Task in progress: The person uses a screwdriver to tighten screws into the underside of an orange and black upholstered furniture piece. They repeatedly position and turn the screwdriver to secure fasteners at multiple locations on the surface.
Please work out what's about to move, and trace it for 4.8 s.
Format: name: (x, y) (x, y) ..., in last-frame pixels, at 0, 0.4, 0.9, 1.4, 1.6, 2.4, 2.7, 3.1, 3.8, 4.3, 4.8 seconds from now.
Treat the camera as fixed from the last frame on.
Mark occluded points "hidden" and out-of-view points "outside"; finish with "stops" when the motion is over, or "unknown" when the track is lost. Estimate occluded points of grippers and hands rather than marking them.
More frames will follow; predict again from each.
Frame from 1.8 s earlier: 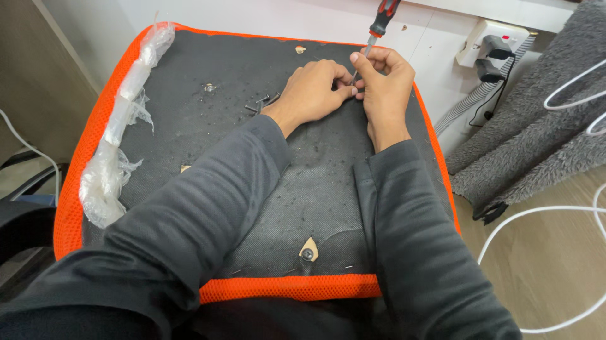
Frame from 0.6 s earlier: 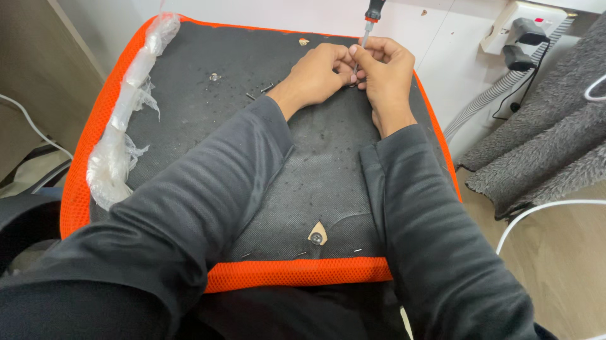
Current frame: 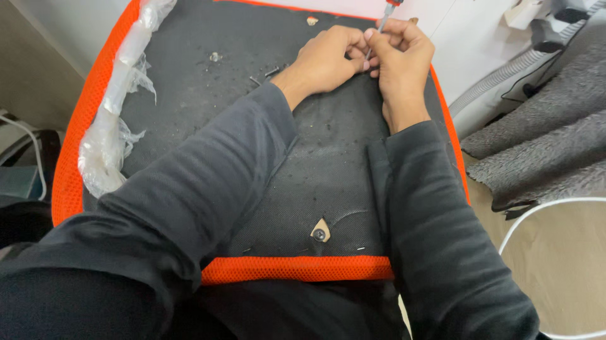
red and black screwdriver: (389, 9) (382, 23) (387, 13) (388, 13) (389, 13) (387, 12) (388, 13) stops

